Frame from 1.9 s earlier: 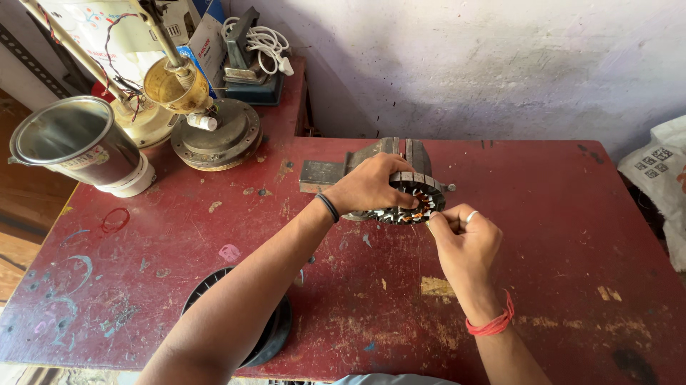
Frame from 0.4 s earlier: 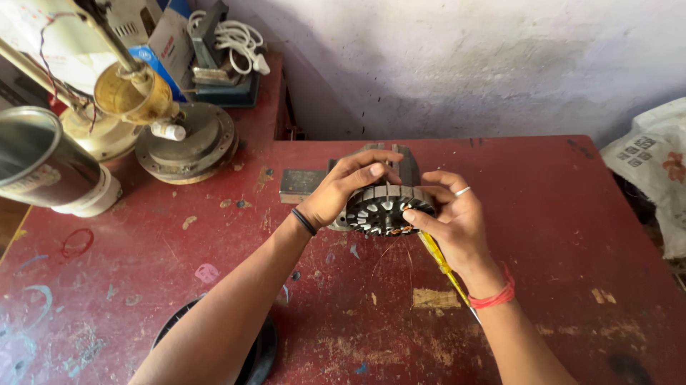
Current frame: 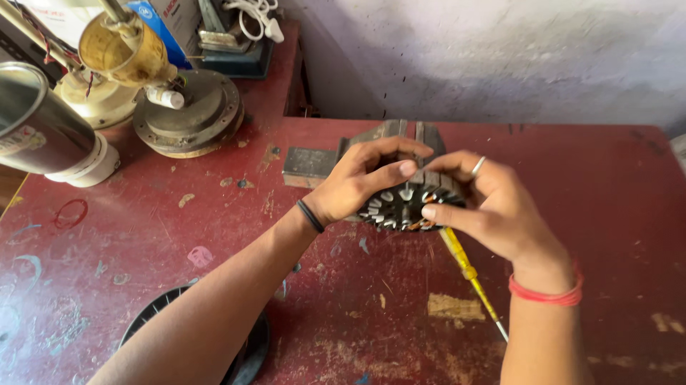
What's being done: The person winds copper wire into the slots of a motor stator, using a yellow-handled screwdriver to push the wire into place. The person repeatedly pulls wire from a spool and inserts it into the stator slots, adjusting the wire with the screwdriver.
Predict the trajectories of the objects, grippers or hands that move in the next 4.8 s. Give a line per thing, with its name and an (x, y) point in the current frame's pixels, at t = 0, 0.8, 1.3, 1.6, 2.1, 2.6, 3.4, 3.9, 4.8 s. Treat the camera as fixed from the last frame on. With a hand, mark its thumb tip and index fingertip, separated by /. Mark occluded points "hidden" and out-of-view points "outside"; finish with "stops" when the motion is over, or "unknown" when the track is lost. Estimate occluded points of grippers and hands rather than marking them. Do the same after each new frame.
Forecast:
thin copper wire: (428, 204) (419, 206) (384, 243) (383, 225) (406, 205) (431, 185) (428, 168) (432, 165) (458, 198)
left hand: (412, 167)/(428, 155) (396, 144)/(406, 156) (395, 159)/(406, 143) (391, 155)/(409, 137) (370, 212)/(421, 177) (419, 216)/(413, 193) (416, 226)/(424, 198) (410, 225)/(415, 204) (403, 215)/(430, 174)
right hand: (431, 215)/(428, 179) (426, 191)/(438, 150) (395, 283)/(388, 224) (388, 264)/(387, 235) (406, 263)/(414, 249) (455, 184)/(443, 168) (434, 145)/(434, 137) (437, 136)/(439, 124) (474, 191)/(464, 173)

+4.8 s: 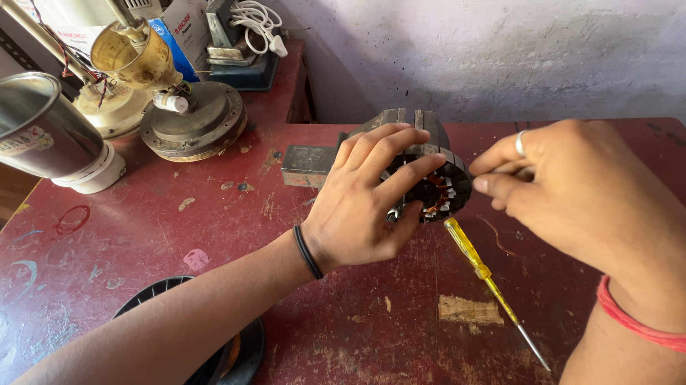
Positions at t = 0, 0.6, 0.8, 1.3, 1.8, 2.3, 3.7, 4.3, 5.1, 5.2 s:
thin copper wire: (472, 187) (445, 192) (439, 190) (442, 202) (440, 193) (439, 201) (433, 221) (451, 177) (446, 169) (447, 169)
left hand: (413, 204)/(442, 158) (444, 284)/(457, 243) (453, 283)/(477, 220) (453, 275)/(459, 262) (456, 252)/(465, 236) (431, 277)/(447, 279) (423, 321)/(448, 318) (432, 211)/(441, 194) (436, 226)/(444, 182) (440, 236)/(448, 197)
right hand: (489, 179)/(478, 161) (445, 197)/(461, 197) (451, 197)/(453, 195) (454, 136)/(442, 154) (456, 148)/(447, 157) (452, 161)/(439, 163) (459, 232)/(442, 224) (473, 173)/(464, 160) (468, 146)/(451, 132) (470, 148)/(452, 135)

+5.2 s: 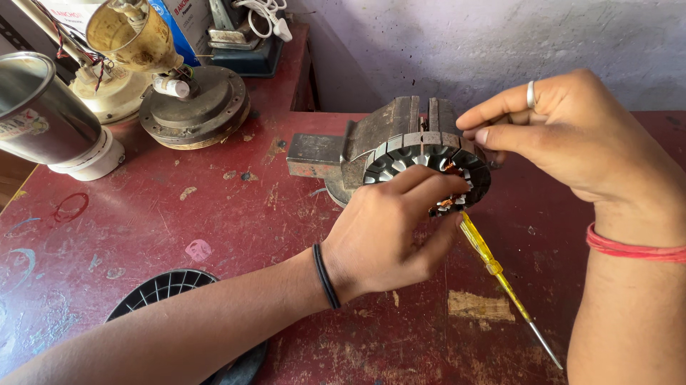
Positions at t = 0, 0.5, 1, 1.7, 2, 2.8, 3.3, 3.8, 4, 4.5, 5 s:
thin copper wire: (459, 157) (457, 189) (460, 197) (454, 201) (453, 201) (456, 210) (471, 215) (471, 154) stops
left hand: (452, 227)/(461, 186) (456, 251)/(477, 234) (448, 290)/(480, 291) (431, 327)/(441, 324) (434, 337)/(442, 336) (446, 344)/(486, 335) (450, 217)/(461, 201) (451, 224)/(452, 187) (465, 264)/(487, 203) (472, 252)/(486, 223) (444, 238)/(493, 175)
right hand: (483, 137)/(463, 123) (473, 141)/(455, 135) (467, 128)/(456, 123) (463, 181)/(455, 124) (449, 175)/(459, 127) (465, 208)/(485, 208) (489, 228)/(486, 215) (499, 127)/(499, 119) (496, 121)/(499, 115) (499, 130)/(495, 129) (491, 135)/(491, 129)

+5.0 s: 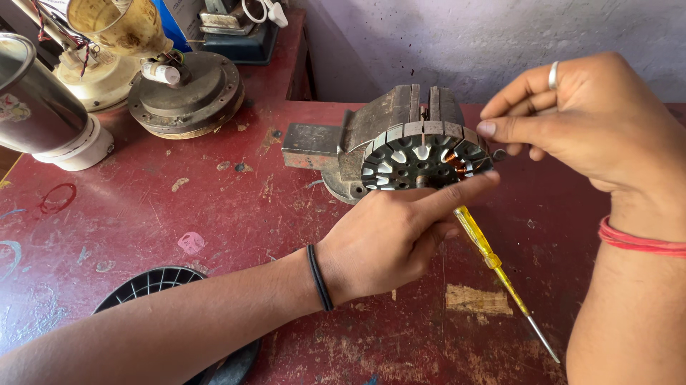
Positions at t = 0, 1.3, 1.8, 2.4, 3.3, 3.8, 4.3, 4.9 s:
thin copper wire: (469, 148) (457, 177) (449, 191) (449, 201) (458, 211) (459, 183) (449, 202) (462, 160)
left hand: (442, 231)/(493, 166) (429, 239)/(445, 224) (427, 256)/(421, 259) (438, 314)/(441, 316) (441, 361)/(441, 367) (457, 244)/(454, 215) (426, 207)/(468, 142) (444, 183)/(446, 170)
right hand: (491, 126)/(492, 120) (489, 130)/(462, 128) (458, 178)/(446, 155) (450, 188)/(444, 151) (455, 172)/(451, 126) (465, 167)/(469, 110) (465, 242)/(455, 191) (499, 154)/(490, 137)

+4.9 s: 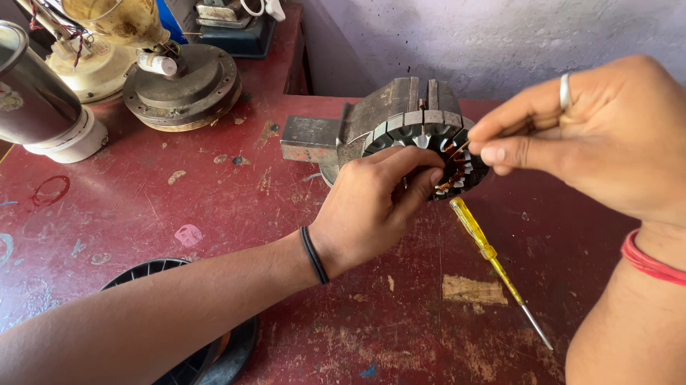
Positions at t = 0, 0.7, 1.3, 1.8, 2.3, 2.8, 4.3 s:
thin copper wire: (457, 153) (462, 139) (457, 133) (464, 128) (456, 136) (457, 132) (443, 157)
left hand: (438, 175)/(441, 162) (439, 212)/(468, 149) (423, 208)/(455, 130) (420, 212)/(464, 142) (413, 212)/(466, 139) (411, 213)/(442, 141) (407, 211)/(393, 227)
right hand: (493, 147)/(484, 131) (488, 117)/(480, 102) (477, 115)/(468, 97) (474, 108)/(475, 95) (470, 118)/(473, 99) (475, 105)/(466, 103) (461, 113)/(455, 106)

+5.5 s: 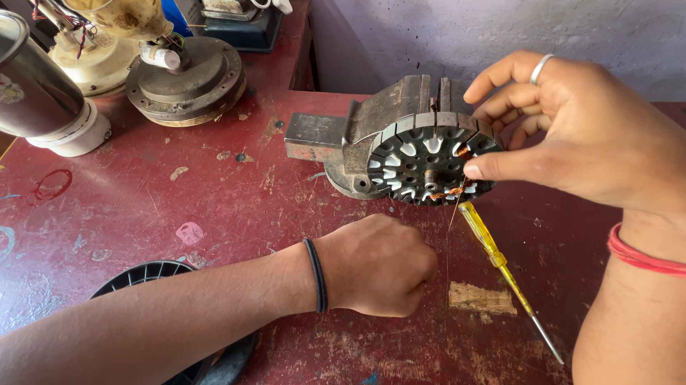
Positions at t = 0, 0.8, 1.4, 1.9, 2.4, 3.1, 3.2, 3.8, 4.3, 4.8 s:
thin copper wire: (457, 203) (459, 210) (461, 203) (457, 199) (457, 204) (455, 200) (449, 205) (460, 198) (485, 158) (489, 157)
left hand: (414, 277)/(389, 283) (410, 288)/(405, 291) (415, 269)/(406, 268) (411, 278)/(402, 273) (416, 286)/(403, 279) (451, 321)/(421, 303) (457, 326)/(421, 304) (444, 227)/(468, 185) (441, 215)/(454, 154) (441, 209)/(472, 159)
right hand: (475, 173)/(469, 109) (466, 167)/(480, 97) (516, 335)/(538, 326) unknown

